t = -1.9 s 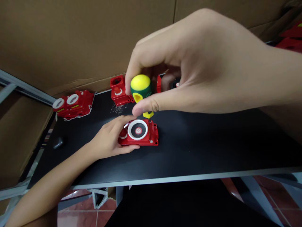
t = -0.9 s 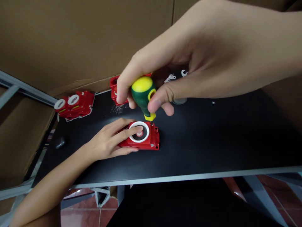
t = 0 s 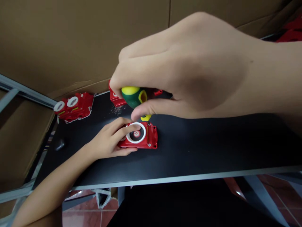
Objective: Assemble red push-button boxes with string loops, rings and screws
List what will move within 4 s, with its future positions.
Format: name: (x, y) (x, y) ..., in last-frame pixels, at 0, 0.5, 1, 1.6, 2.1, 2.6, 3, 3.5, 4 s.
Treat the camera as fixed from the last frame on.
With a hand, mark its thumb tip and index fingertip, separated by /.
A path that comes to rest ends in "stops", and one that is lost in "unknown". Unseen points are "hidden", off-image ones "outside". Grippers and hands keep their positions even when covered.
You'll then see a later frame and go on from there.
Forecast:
green and yellow screwdriver: (138, 100) (141, 97) (146, 91) (145, 93) (143, 95) (145, 92) (149, 98) (143, 85) (138, 100)
right hand: (114, 107)/(124, 93) (143, 97)/(114, 99) (121, 96)/(134, 74) (134, 106)/(130, 84) (140, 99)/(122, 92) (131, 101)/(126, 86) (128, 98)/(143, 90) (140, 115)/(105, 106) (127, 108)/(107, 78)

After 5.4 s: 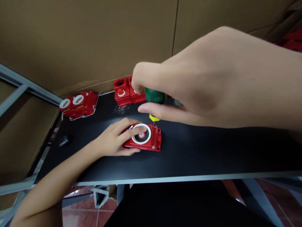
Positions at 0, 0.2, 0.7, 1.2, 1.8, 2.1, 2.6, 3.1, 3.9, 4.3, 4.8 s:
green and yellow screwdriver: (155, 98) (155, 103) (155, 94) (153, 102) (155, 97) (153, 97) (156, 94) (151, 107) (150, 101) (154, 99) (152, 99)
right hand: (139, 110)/(131, 81) (146, 108)/(133, 96) (138, 104)/(132, 69) (149, 111)/(133, 106) (141, 111)/(135, 81) (155, 110)/(134, 90) (140, 100)/(132, 71) (153, 105)/(134, 107) (144, 114)/(125, 92) (135, 116)/(128, 84) (144, 112)/(140, 94)

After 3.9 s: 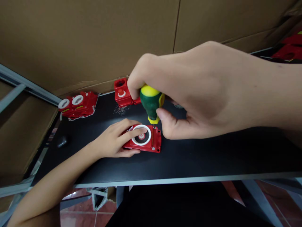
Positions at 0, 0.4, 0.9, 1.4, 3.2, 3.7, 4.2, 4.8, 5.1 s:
green and yellow screwdriver: (152, 102) (155, 100) (153, 100) (156, 97) hidden (161, 58) (183, 29) (154, 116) (152, 118)
small silver screw: (154, 128) (155, 127) (155, 127) (155, 127) hidden (143, 126) (143, 126) (142, 126) (174, 114)
right hand: (146, 115)/(126, 92) (137, 117)/(129, 84) (145, 113)/(142, 94) (159, 103)/(144, 92) unknown

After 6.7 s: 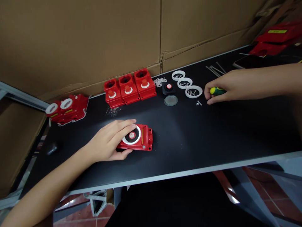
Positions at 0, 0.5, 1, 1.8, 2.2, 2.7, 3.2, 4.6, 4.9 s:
green and yellow screwdriver: (218, 91) (230, 51) (188, 88) (213, 86) (209, 87) (204, 93) (202, 92) (201, 90) (199, 90)
red push-button box with white ring: (134, 138) (138, 134) (149, 129) (154, 126) (155, 126) (154, 126) (155, 125) (156, 122) (156, 122)
small silver screw: (144, 147) (144, 147) (144, 147) (174, 130) (174, 130) (173, 130) (173, 128) stops
left hand: (132, 148)/(136, 127) (131, 145)/(134, 126) (140, 144)/(143, 121) (146, 142)/(149, 118) (146, 142)/(150, 118) (146, 142)/(150, 117) (146, 143)/(150, 116) (146, 138)/(152, 111) (146, 138)/(152, 110)
right hand: (206, 102)/(208, 101) (204, 71)/(205, 31) (172, 101)/(167, 79) (192, 108)/(195, 65) (188, 115)/(184, 68) (174, 133)/(184, 105) (175, 130)/(191, 111) (174, 135)/(188, 109) (174, 123)/(181, 106)

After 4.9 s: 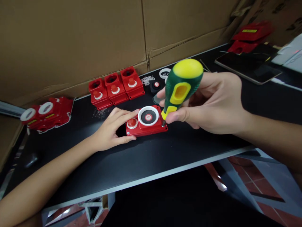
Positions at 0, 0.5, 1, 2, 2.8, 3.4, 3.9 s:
green and yellow screwdriver: (180, 88) (182, 91) (179, 90) (185, 87) (186, 87) (174, 90) (186, 90)
right hand: (158, 124)/(165, 105) (157, 131)/(162, 110) (157, 129)/(165, 108) (157, 131)/(170, 106) (157, 129)/(165, 109) (160, 126)/(154, 93) (157, 134)/(168, 109)

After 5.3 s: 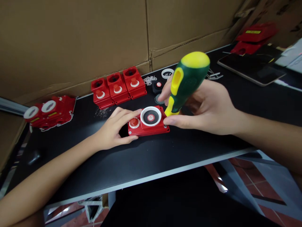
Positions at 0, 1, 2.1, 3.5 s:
green and yellow screwdriver: (184, 83) (190, 84) (192, 96) (179, 85)
right hand: (161, 127)/(162, 105) (162, 128)/(166, 107) (163, 136)/(171, 112) (161, 121)/(161, 93)

